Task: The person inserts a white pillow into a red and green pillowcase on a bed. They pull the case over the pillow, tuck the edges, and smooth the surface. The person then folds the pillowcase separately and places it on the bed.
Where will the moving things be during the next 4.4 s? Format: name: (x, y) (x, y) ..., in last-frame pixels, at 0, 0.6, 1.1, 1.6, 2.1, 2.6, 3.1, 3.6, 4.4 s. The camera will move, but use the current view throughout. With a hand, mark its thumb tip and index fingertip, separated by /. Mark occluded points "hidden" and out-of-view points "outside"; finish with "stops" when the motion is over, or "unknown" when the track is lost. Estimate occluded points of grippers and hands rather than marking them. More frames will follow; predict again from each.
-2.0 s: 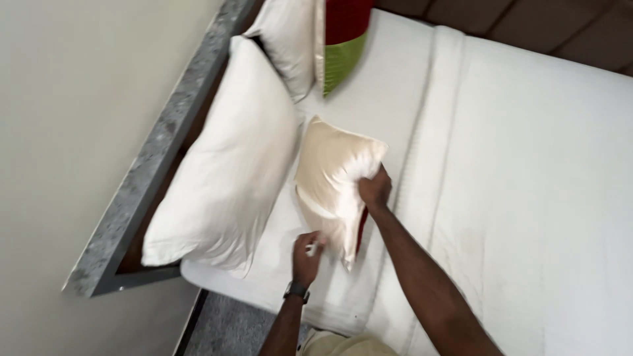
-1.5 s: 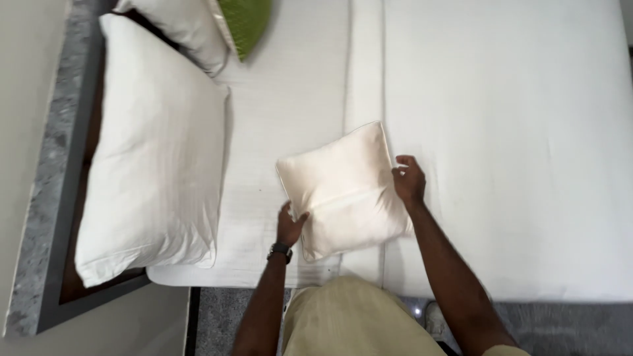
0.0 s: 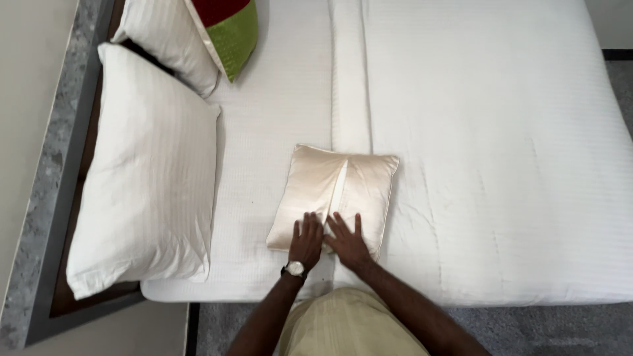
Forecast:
red, green and cream pillowcase: (334, 198) (338, 185) (339, 192) (367, 198) (359, 193) (335, 167) (340, 165) (353, 199) (343, 225)
small white pillow insert: (338, 188) (350, 172) (354, 190) (345, 203) hidden hidden hidden hidden (344, 237)
left hand: (317, 234)/(316, 217) (348, 223)/(353, 200) (348, 227)/(348, 225) (344, 247)/(335, 219) (327, 221)/(317, 194) (323, 207)/(314, 197) (322, 202)/(317, 181) (329, 218)/(320, 183) (327, 201)/(322, 201)
right hand: (338, 240)/(324, 230) (363, 207)/(357, 205) (396, 233)/(360, 216) (364, 230)/(358, 229) (340, 211)/(336, 201) (326, 217)/(357, 179) (363, 204)/(369, 186) (389, 194)/(379, 181) (335, 213)/(340, 192)

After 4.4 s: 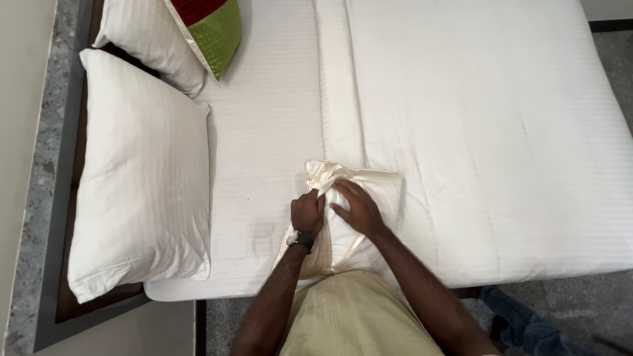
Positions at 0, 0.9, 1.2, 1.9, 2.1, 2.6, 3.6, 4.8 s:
red, green and cream pillowcase: (341, 218) (341, 201) (343, 216) (349, 211) (353, 195) (341, 183) (363, 192) (379, 192)
small white pillow insert: (343, 229) (339, 201) (342, 209) hidden hidden hidden hidden (367, 166)
left hand: (324, 196)/(320, 196) (325, 195)/(324, 198) (324, 203)/(323, 203) (329, 205)/(308, 191) (323, 220)/(312, 216) (309, 204)/(315, 206) (356, 194)/(357, 150) (362, 196)/(353, 174)
right hand: (333, 206)/(335, 186) (326, 204)/(338, 170) (334, 210)/(342, 203) (361, 186)/(363, 177) (385, 165)/(386, 159) (350, 234)/(365, 209) (377, 188)/(379, 168) (390, 182)/(385, 166)

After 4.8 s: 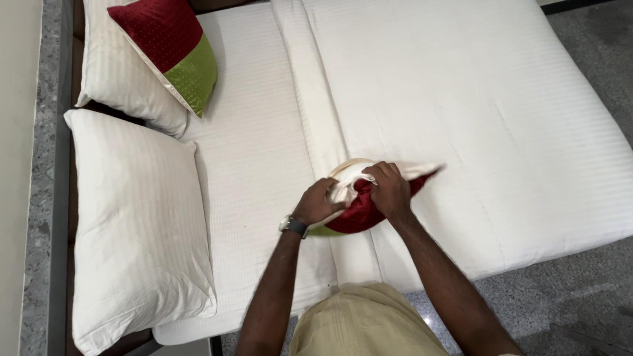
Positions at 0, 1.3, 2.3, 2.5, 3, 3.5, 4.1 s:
red, green and cream pillowcase: (364, 198) (354, 196) (359, 192) (360, 192) (361, 191) (339, 181) (333, 153)
small white pillow insert: (348, 174) (331, 176) (336, 178) (337, 178) (337, 177) (299, 182) (311, 182)
left hand: (348, 204)/(336, 184) (327, 206)/(315, 194) (333, 207)/(328, 196) (347, 209)/(338, 199) (325, 184)/(321, 181) (281, 192)/(292, 196) (308, 190)/(319, 200)
right hand: (373, 186)/(365, 172) (356, 185)/(350, 180) (352, 203)/(348, 187) (352, 193)/(353, 189) (360, 192)/(346, 183) (342, 198)/(343, 195) (332, 192)/(340, 165)

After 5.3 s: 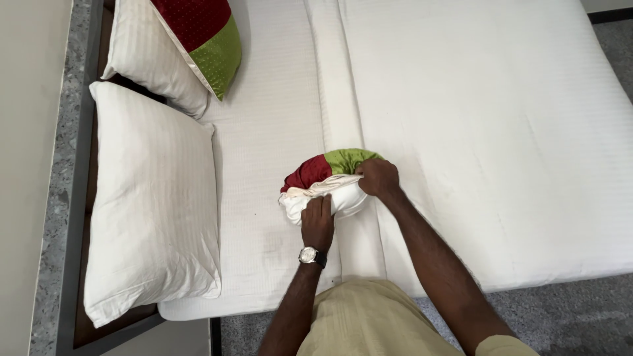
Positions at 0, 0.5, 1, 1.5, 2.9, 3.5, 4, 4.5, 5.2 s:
red, green and cream pillowcase: (331, 171) (328, 141) (329, 144) (328, 155) (324, 167) (322, 176) (323, 178) (324, 183) (353, 153)
small white pillow insert: (326, 200) (316, 177) (313, 181) (312, 190) (318, 199) (323, 207) (329, 205) (330, 212) (329, 202)
left hand: (333, 213)/(328, 195) (325, 192)/(310, 169) (330, 196)/(318, 171) (332, 198)/(315, 175) (335, 212)/(325, 179) (346, 217)/(347, 205) (349, 225)/(350, 215) (352, 225)/(332, 196) (300, 192)/(299, 188)
right hand: (364, 178)/(359, 174) (344, 165)/(348, 140) (342, 164)/(352, 139) (339, 174)/(350, 157) (350, 179)/(360, 154) (357, 174)/(363, 163) (358, 169)/(369, 156) (376, 173)/(382, 161) (397, 184)/(407, 174)

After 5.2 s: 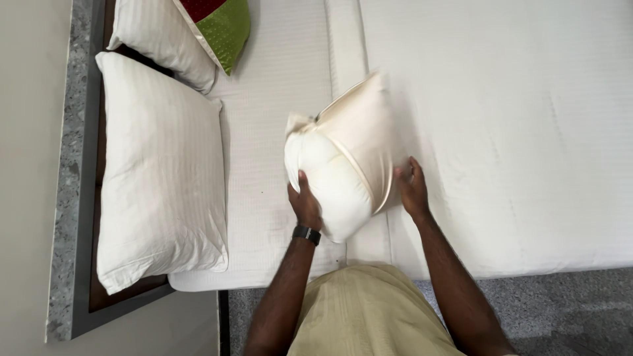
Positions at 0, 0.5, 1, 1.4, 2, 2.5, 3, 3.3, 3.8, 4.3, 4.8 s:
red, green and cream pillowcase: (358, 133) (363, 162) (377, 166) (370, 180) (366, 176) (365, 177) (359, 161) (358, 161) (365, 162) (341, 157) (330, 154)
small white pillow insert: (331, 183) (337, 199) (321, 187) (310, 179) (305, 178) (307, 181) (318, 183) (318, 182) (326, 177) (306, 172) (290, 150)
left hand: (302, 172)/(301, 168) (365, 221)/(337, 217) (332, 195)/(316, 185) (324, 195)/(309, 172) (340, 165)/(331, 160) (325, 161)/(321, 169) (294, 166)/(299, 170) (307, 181)/(296, 166) (315, 196)/(296, 178) (305, 175)/(305, 173) (322, 185)/(286, 180)
right hand: (401, 167)/(413, 158) (371, 208)/(369, 186) (365, 202)/(363, 174) (346, 201)/(353, 169) (338, 191)/(351, 163) (333, 200)/(346, 167) (353, 188)/(354, 159) (346, 192)/(352, 154) (361, 177)/(364, 148) (336, 200)/(353, 165) (335, 215)/(350, 182)

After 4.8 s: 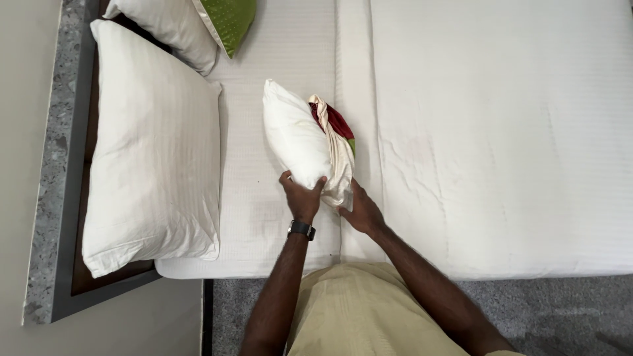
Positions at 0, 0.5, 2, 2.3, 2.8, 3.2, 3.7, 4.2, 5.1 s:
red, green and cream pillowcase: (336, 146) (357, 159) (342, 163) (356, 173) (356, 174) (369, 161) (346, 148) (340, 154) (379, 178)
small white pillow insert: (297, 138) (314, 144) (341, 200) (343, 212) (351, 216) (409, 200) (397, 186) (403, 176) (364, 121)
left hand: (327, 177)/(289, 170) (338, 182)/(339, 199) (326, 211)/(311, 186) (343, 220)/(328, 192) (322, 194)/(316, 186) (348, 170)/(345, 178) (327, 145)/(322, 158) (316, 149)/(304, 152) (389, 184)/(396, 176)
right hand: (338, 209)/(354, 176) (339, 207)/(347, 196) (388, 176)/(396, 167) (352, 205)/(356, 188) (384, 197)/(388, 185) (362, 228)/(370, 183) (365, 205)/(369, 200) (410, 195)/(421, 175) (381, 201)/(413, 153)

